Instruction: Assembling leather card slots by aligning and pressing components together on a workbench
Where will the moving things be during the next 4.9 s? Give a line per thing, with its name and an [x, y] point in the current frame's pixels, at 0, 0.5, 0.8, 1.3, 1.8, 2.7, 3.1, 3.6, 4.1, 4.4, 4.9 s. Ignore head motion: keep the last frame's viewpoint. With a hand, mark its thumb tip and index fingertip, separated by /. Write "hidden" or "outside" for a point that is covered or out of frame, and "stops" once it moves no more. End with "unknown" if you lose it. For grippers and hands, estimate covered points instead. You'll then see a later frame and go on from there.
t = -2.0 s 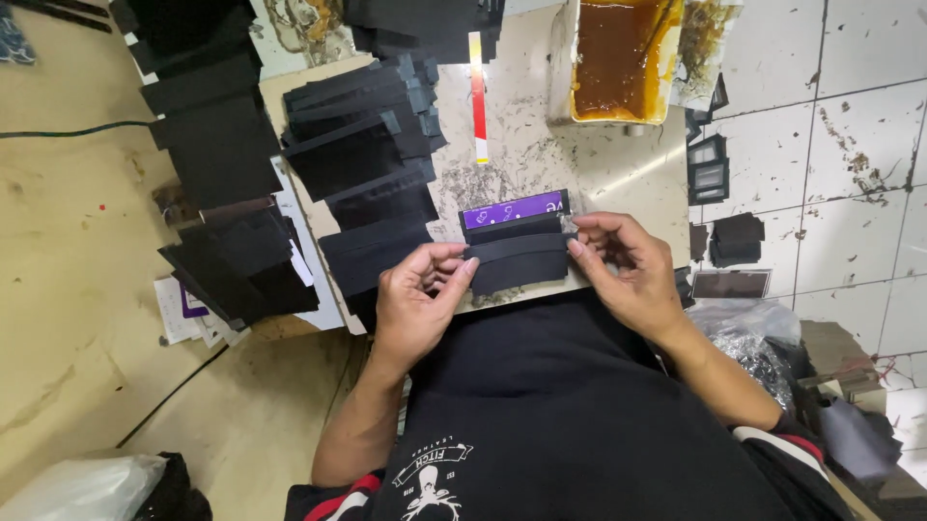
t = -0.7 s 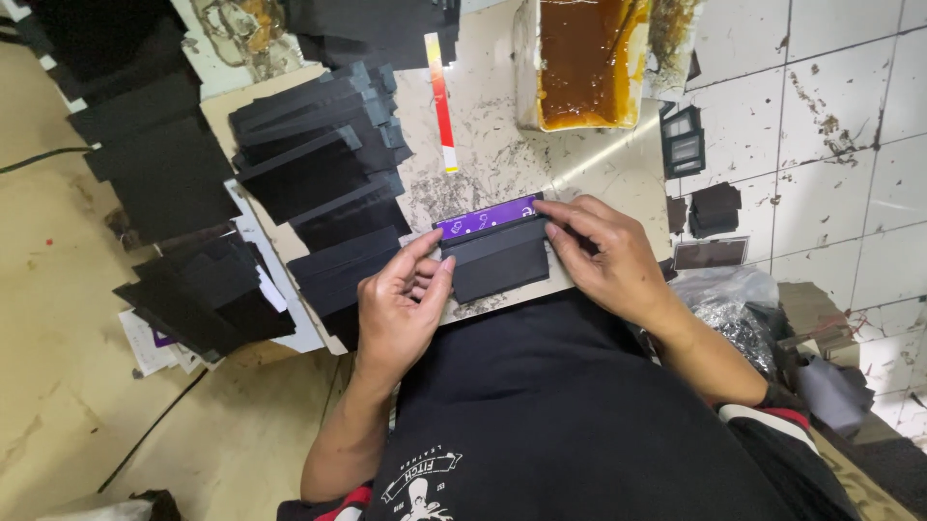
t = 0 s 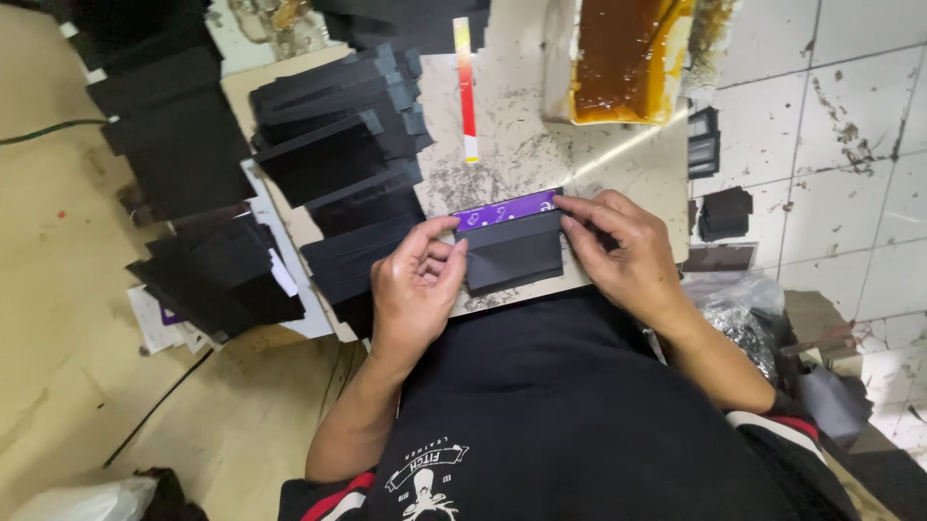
black card slot piece: [513, 253] [515, 253] [515, 251] [516, 253] [513, 254] [518, 256] [513, 257] [511, 259] [514, 261] [515, 261] [464, 286]
left hand: [458, 246]/[459, 223] [458, 244]/[460, 221] [458, 244]/[459, 221] [460, 244]/[460, 222] [461, 247]/[459, 225] [461, 247]/[439, 215] [482, 270]/[467, 235] [478, 274]/[467, 238] [510, 317]/[490, 269] [503, 329]/[495, 288] [515, 335]/[517, 319]
right hand: [565, 221]/[555, 203] [565, 216]/[558, 198] [564, 217]/[557, 196] [566, 216]/[560, 198] [564, 217]/[558, 199] [579, 224]/[591, 189] [544, 261]/[549, 218] [546, 257]/[546, 221] [522, 311]/[544, 236] [526, 330]/[539, 255] [454, 279]/[443, 212]

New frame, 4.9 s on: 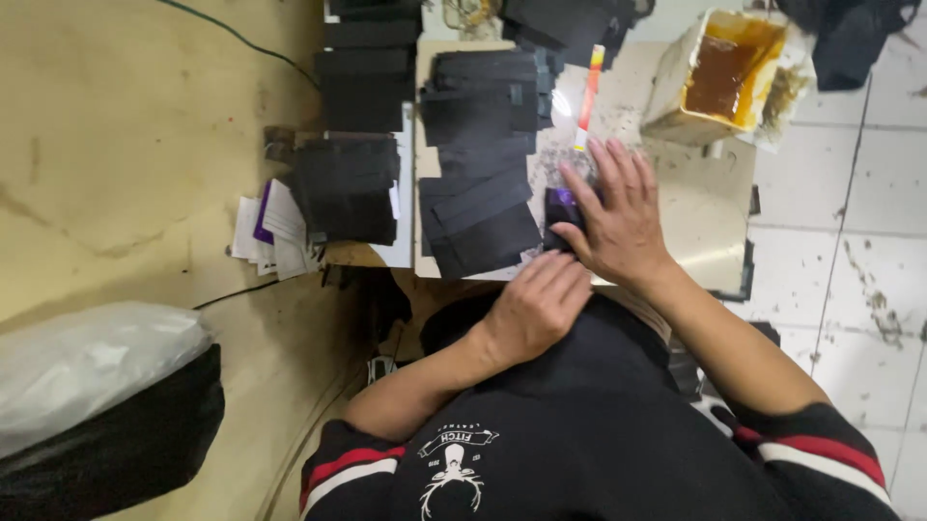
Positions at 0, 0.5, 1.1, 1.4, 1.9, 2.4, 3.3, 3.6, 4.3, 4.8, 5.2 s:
purple spacer strip: [565, 197] [593, 200] [636, 185] [645, 173] [651, 179] [635, 180] [631, 181] [622, 182] [636, 179] stops
black card slot base piece: hidden hidden [605, 193] [622, 201] hidden hidden hidden hidden hidden hidden hidden
black card slot piece: [559, 232] [592, 234] [600, 227] [604, 240] [514, 232] [495, 236] [470, 217] stops
left hand: [590, 288]/[594, 275] [608, 287]/[605, 250] [611, 264]/[611, 232] [605, 233]/[600, 190] [524, 211]/[525, 195] [490, 237]/[475, 199] [469, 201]/[475, 164] [405, 51]/[400, 47] outside outside outside
right hand: [550, 228]/[562, 166] [610, 210]/[617, 186] [649, 189]/[657, 187] [661, 188]/[670, 185] [664, 192]/[675, 191] [656, 190]/[665, 189] [653, 195]/[663, 190] [648, 193]/[655, 192] [661, 195]/[665, 190] stops

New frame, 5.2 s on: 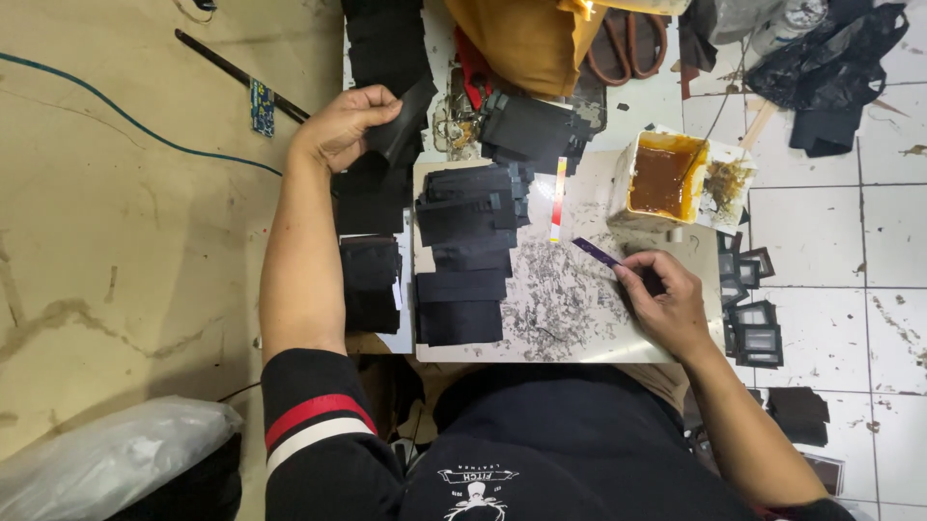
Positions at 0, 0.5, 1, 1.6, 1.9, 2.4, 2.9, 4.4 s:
purple spacer strip: [600, 255] [600, 255] [633, 258] [647, 261] [642, 264] [584, 271] [578, 267] [576, 258]
black card slot base piece: [397, 127] [433, 125] [584, 328] [579, 305] [582, 297] stops
left hand: [400, 109]/[391, 114] [406, 110]/[397, 113] [584, 296]/[589, 296] [573, 287]/[570, 268] [569, 282]/[562, 257] [549, 295]/[541, 272] stops
right hand: [619, 272]/[622, 267] [619, 273]/[623, 270] [655, 270]/[659, 265] [666, 277]/[677, 261] [664, 278]/[672, 260] [613, 277]/[610, 260] [607, 273]/[604, 257] [619, 270]/[613, 258]

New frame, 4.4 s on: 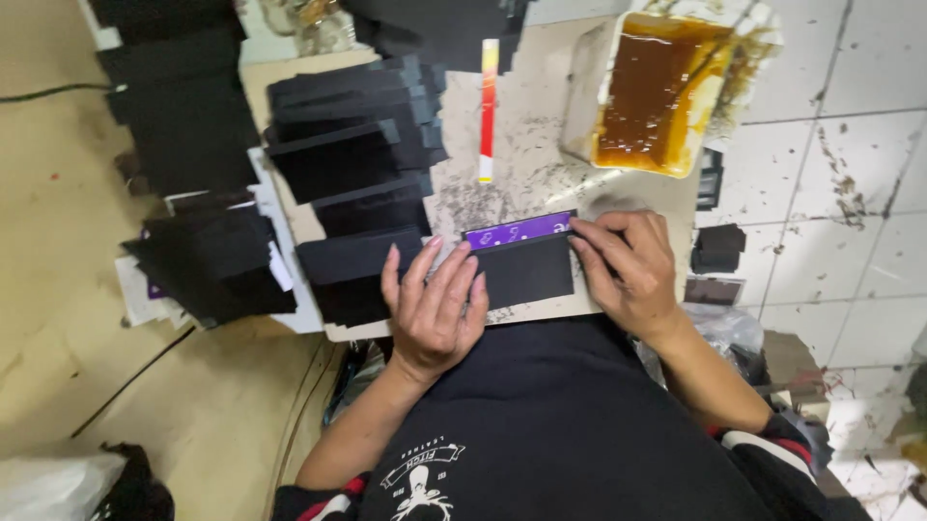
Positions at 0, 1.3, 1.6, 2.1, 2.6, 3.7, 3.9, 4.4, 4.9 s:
black card slot piece: hidden hidden hidden hidden hidden [205, 297] [205, 297] [208, 300] [478, 321]
left hand: [480, 277]/[477, 259] [480, 276]/[477, 259] [479, 276]/[476, 260] [478, 275]/[476, 260] [480, 274]/[478, 258] [328, 315]/[309, 307] [149, 325]/[117, 328] [143, 296]/[127, 308] [453, 349]/[435, 353]
right hand: [576, 236]/[569, 221] [576, 237]/[569, 221] [576, 236]/[568, 220] [575, 236]/[567, 219] [577, 234]/[570, 219] [529, 298]/[545, 293] [509, 311]/[517, 302] [514, 306]/[516, 297] [506, 367]/[499, 356]

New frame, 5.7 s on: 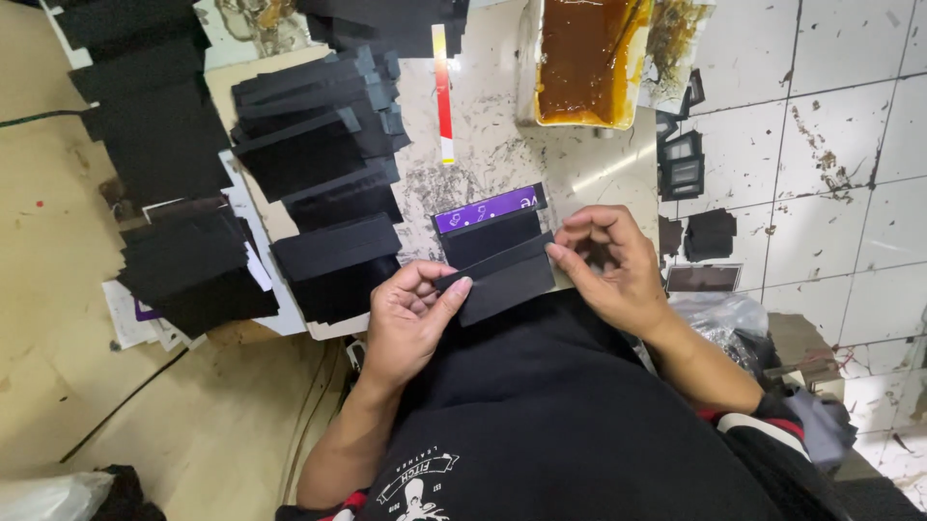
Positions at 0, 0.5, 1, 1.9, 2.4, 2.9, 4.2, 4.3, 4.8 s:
black card slot piece: [503, 279] [499, 268] [497, 252] stops
left hand: [456, 286]/[453, 276] [447, 271]/[452, 258] [449, 261]/[436, 223] [444, 255]/[441, 218] [440, 247]/[440, 216] stops
right hand: [549, 246]/[565, 221] [552, 231]/[562, 211] [548, 217]/[546, 196] [540, 205]/[524, 190] [543, 204]/[528, 189] [539, 208]/[528, 191] [536, 212]/[526, 200] [536, 211]/[526, 198] [539, 208]/[530, 193]

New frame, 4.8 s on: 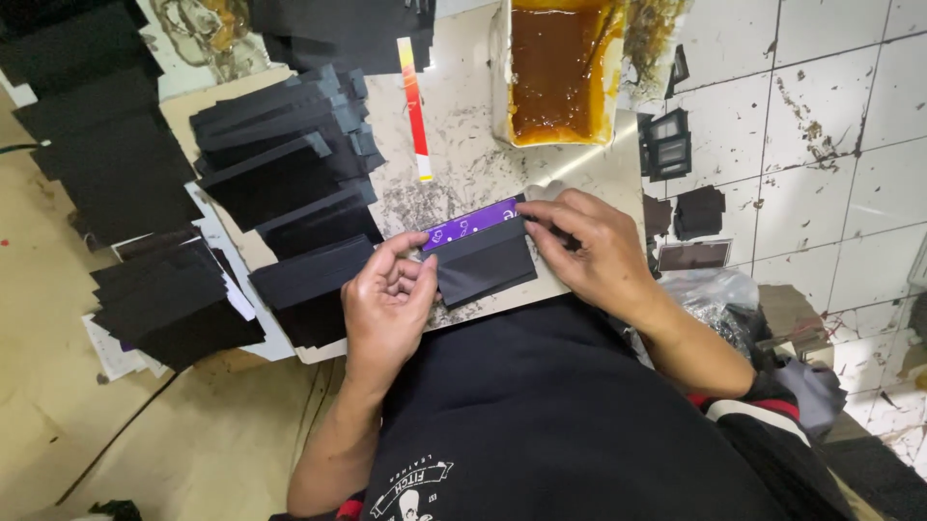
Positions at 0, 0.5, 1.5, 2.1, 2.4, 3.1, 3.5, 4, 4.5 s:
purple spacer strip: [469, 224] [469, 225] [470, 226] [471, 225] [471, 225] [470, 228] [466, 218] [494, 172] [531, 155]
black card slot base piece: hidden hidden hidden hidden hidden hidden hidden [482, 211] [512, 191]
black card slot piece: [482, 265] [482, 266] [482, 270] [482, 269] [489, 282] [478, 282] [479, 287] [498, 256] [513, 241]
left hand: [429, 263]/[428, 237] [431, 263]/[427, 237] [429, 266]/[416, 255] [414, 292]/[438, 262] [482, 311]/[485, 272] [506, 342]/[509, 306] [492, 331]/[482, 310] [488, 266]/[477, 234] [510, 221]/[488, 179]
right hand: [528, 224]/[517, 210] [527, 223]/[516, 209] [531, 232]/[518, 221] [543, 250]/[518, 233] [498, 311]/[490, 251] [516, 266]/[519, 222] [498, 232]/[503, 218] [527, 199]/[534, 194] [570, 183]/[570, 180]

